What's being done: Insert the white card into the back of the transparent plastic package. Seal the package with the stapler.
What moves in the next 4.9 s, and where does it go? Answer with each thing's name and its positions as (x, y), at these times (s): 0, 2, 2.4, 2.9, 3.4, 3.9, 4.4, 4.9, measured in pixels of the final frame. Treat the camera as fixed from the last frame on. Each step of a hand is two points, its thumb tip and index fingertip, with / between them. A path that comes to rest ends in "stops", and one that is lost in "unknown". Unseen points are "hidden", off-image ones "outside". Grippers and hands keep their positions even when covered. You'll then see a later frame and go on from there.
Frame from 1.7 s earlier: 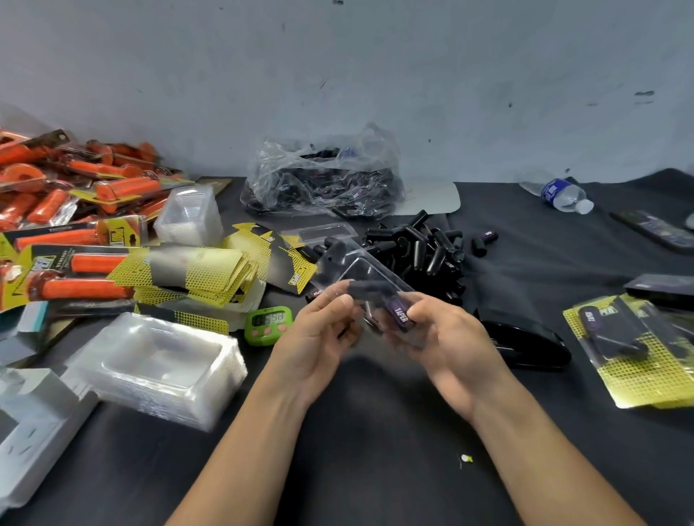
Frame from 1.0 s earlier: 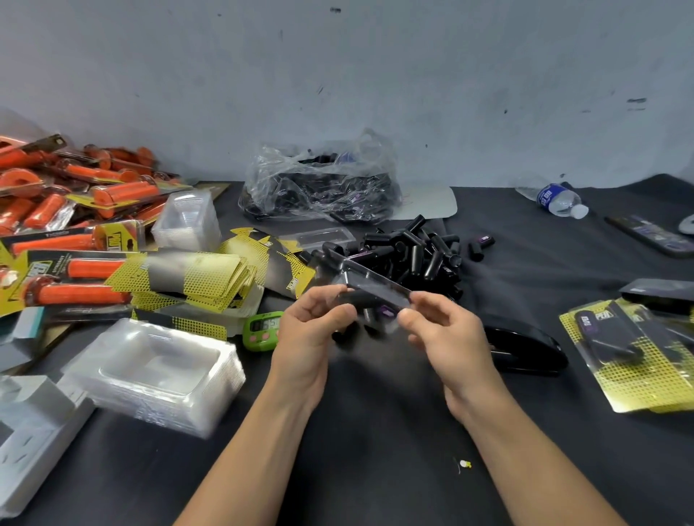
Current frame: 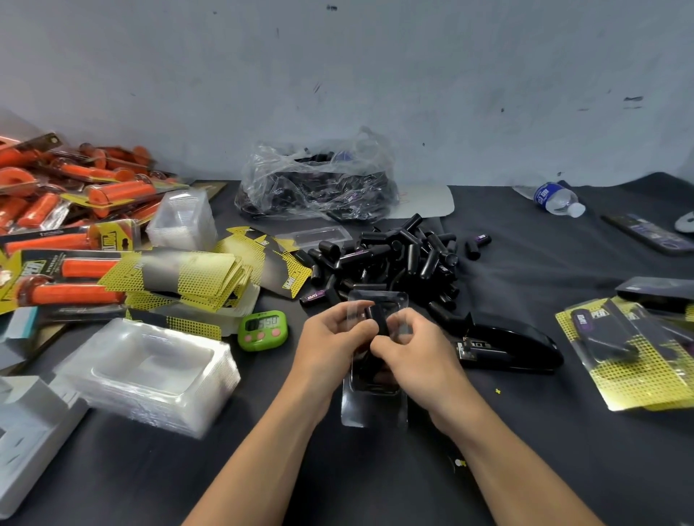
clear plastic blister shell: (375, 358) hidden (342, 359) (316, 282) (327, 281) (350, 293) (348, 294) (363, 306)
black angled tool with purple label: (376, 328) hidden hidden hidden hidden hidden (343, 298) (358, 312)
yellow printed card with white back: (168, 272) (142, 275) (344, 315) (346, 358) (361, 351) (365, 372) (375, 368) (386, 391)
right hand: (374, 343)/(378, 329) (208, 284)/(180, 276) (385, 325)/(373, 334) (386, 366)/(396, 391) (405, 360)/(392, 376) (373, 367)/(382, 357) (386, 361)/(390, 353) (380, 370)/(399, 358)

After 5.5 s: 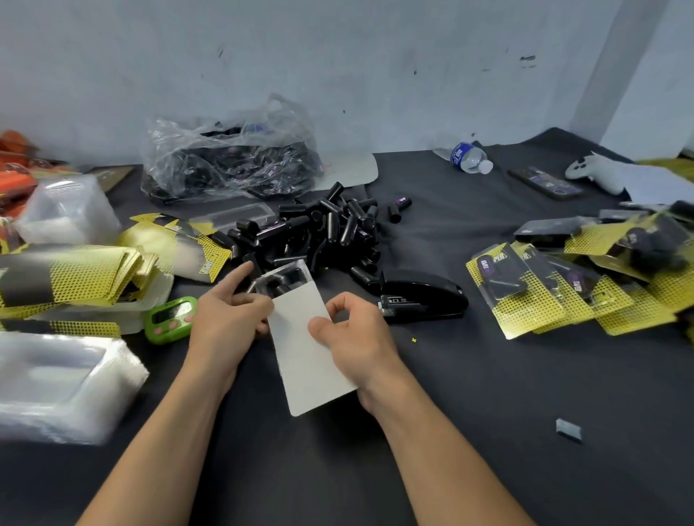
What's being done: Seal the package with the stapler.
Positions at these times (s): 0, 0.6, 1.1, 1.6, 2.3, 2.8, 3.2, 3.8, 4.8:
clear plastic blister shell: (284, 280) (278, 282) (283, 276) (289, 284) (308, 282) (311, 277) (325, 274) (296, 240) hidden
black angled tool with purple label: (284, 284) (274, 287) (281, 280) (285, 289) (306, 288) (309, 282) (325, 277) hidden hidden
yellow printed card with white back: (309, 348) (309, 353) (306, 352) (310, 364) (314, 361) (310, 355) (320, 340) (309, 306) (297, 282)
left hand: (265, 307)/(254, 265) (257, 313)/(243, 268) (260, 290)/(268, 283) (260, 299)/(266, 289) (285, 338)/(297, 281) (290, 348)/(287, 265) (299, 343)/(316, 301) (294, 331)/(290, 270) (266, 267)/(262, 319)
right hand: (312, 323)/(324, 326) (307, 327)/(320, 331) (309, 329)/(313, 334) (306, 321)/(325, 321) (318, 318)/(326, 318) (321, 312)/(332, 316) (338, 295)/(345, 313) (321, 328)/(331, 319) (314, 321)/(307, 325)

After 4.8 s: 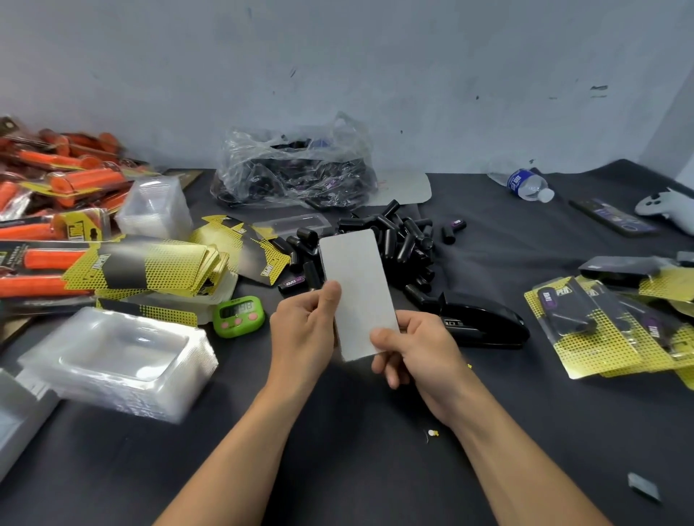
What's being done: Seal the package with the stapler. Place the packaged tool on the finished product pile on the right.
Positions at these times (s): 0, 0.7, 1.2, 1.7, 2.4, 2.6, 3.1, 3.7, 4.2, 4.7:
clear plastic blister shell: hidden hidden (319, 311) (328, 302) (340, 315) (348, 299) (334, 304) (323, 289) (316, 273) (339, 275)
black angled tool with purple label: hidden hidden (329, 309) (328, 301) (331, 323) (342, 299) (330, 296) (318, 286) (305, 276) (331, 279)
yellow printed card with white back: (359, 294) (349, 319) (315, 315) (330, 305) (343, 318) (350, 302) (335, 307) (325, 292) (318, 276) (342, 278)
black stapler: (483, 322) (483, 322) (483, 322) (483, 322) (483, 322) (483, 322) (462, 324) (426, 345) (374, 358) (380, 360)
left hand: (335, 277)/(322, 325) (304, 282)/(317, 301) (337, 288)/(346, 283) (340, 300)/(349, 256) (298, 268)/(319, 268) (328, 278)/(354, 282) (341, 298)/(347, 289) (328, 282)/(338, 273) (307, 267)/(337, 255) (336, 275)/(357, 261)
right hand: (371, 334)/(364, 337) (381, 358)/(374, 355) (328, 372)/(339, 358) (363, 345)/(360, 355) (377, 345)/(370, 347) (373, 342)/(368, 339) (483, 296)/(473, 314) (405, 367)/(417, 310) (356, 391)/(362, 332) (358, 372)/(366, 330)

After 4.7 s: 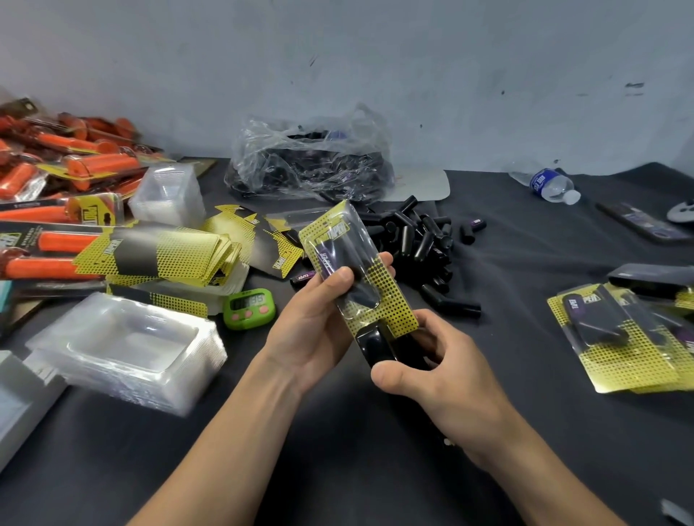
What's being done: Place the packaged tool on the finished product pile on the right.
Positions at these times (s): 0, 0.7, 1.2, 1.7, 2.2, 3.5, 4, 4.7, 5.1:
clear plastic blister shell: (356, 271) (358, 275) (336, 282) (359, 297) (376, 312) (596, 304) stops
black angled tool with purple label: (347, 275) (350, 278) (326, 277) (350, 289) (369, 307) (601, 296) stops
yellow printed card with white back: (358, 274) (361, 278) (337, 285) (360, 300) (376, 315) (589, 310) stops
black stapler: (397, 363) (406, 374) (436, 350) (448, 335) stops
left hand: (354, 271)/(374, 258) (360, 271)/(380, 259) (333, 267)/(356, 258) (360, 285)/(377, 282) (386, 310)/(396, 304) (356, 300)/(370, 302) (342, 270)/(337, 286) (140, 307)/(147, 296) (100, 302)/(124, 276)
right hand: (374, 375)/(382, 330) (381, 357)/(387, 332) (412, 329)/(412, 317) (402, 343)/(410, 320) (379, 353)/(370, 360) (510, 309)/(495, 319) (350, 280)/(344, 285) (171, 280)/(166, 244) (206, 219)/(187, 214)

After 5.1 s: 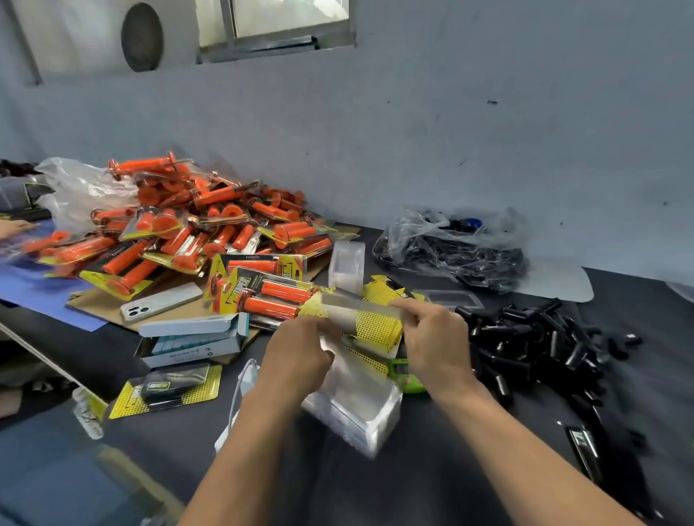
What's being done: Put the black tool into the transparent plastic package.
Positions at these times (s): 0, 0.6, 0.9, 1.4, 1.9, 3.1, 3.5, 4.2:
yellow printed card with white back: (352, 318) (463, 441) (532, 453) (583, 454) (570, 448) stops
clear plastic blister shell: (356, 385) (433, 306) (555, 413) (552, 446) (537, 444) (552, 443) (539, 432) (542, 409)
left hand: (324, 351)/(340, 336) (381, 315)/(382, 301) (471, 399)/(490, 397) (494, 399)/(513, 413) (507, 408)/(513, 398) (534, 408)/(539, 411) (523, 388)/(522, 394) (520, 400)/(521, 366)
right hand: (405, 307)/(391, 300) (516, 475)/(489, 449) (574, 483)/(531, 452) (635, 490)/(613, 441) (558, 449)/(547, 432) (559, 432)/(561, 424) (552, 419)/(551, 422) (560, 414)/(559, 418)

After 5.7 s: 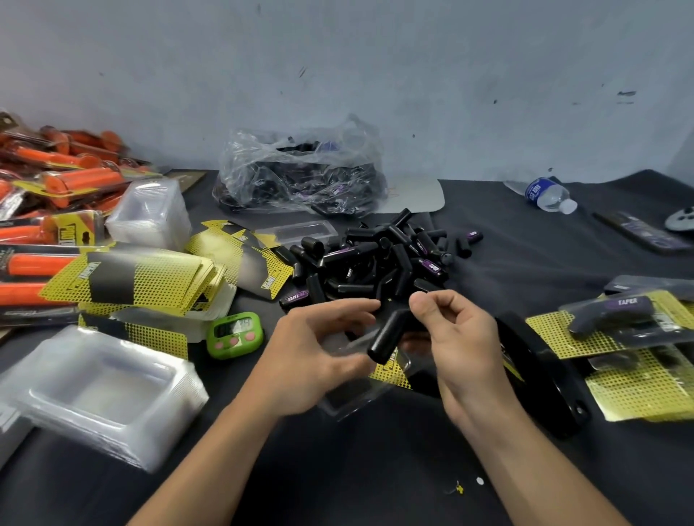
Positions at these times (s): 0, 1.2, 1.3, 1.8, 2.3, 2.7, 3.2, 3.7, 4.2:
clear plastic blister shell: (356, 374) (353, 385) (357, 384) (357, 385) (363, 364) (352, 314) (360, 323) (353, 329) (352, 329)
black angled tool with purple label: (395, 329) (366, 350) (364, 364) (368, 365) (362, 347) (360, 314) (356, 327) (373, 328) (365, 325)
left hand: (374, 364)/(380, 303) (322, 347)/(337, 360) (331, 343)/(332, 368) (357, 376)/(360, 353) (348, 348)/(352, 313) (364, 353)/(362, 286) (373, 369)/(364, 308) (377, 382)/(383, 323) (363, 383)/(380, 326)
right hand: (409, 294)/(412, 306) (370, 347)/(365, 336) (362, 362)/(359, 347) (373, 360)/(384, 338) (370, 376)/(367, 341) (373, 339)/(374, 327) (365, 340)/(365, 312) (370, 346)/(384, 341) (366, 340)/(386, 359)

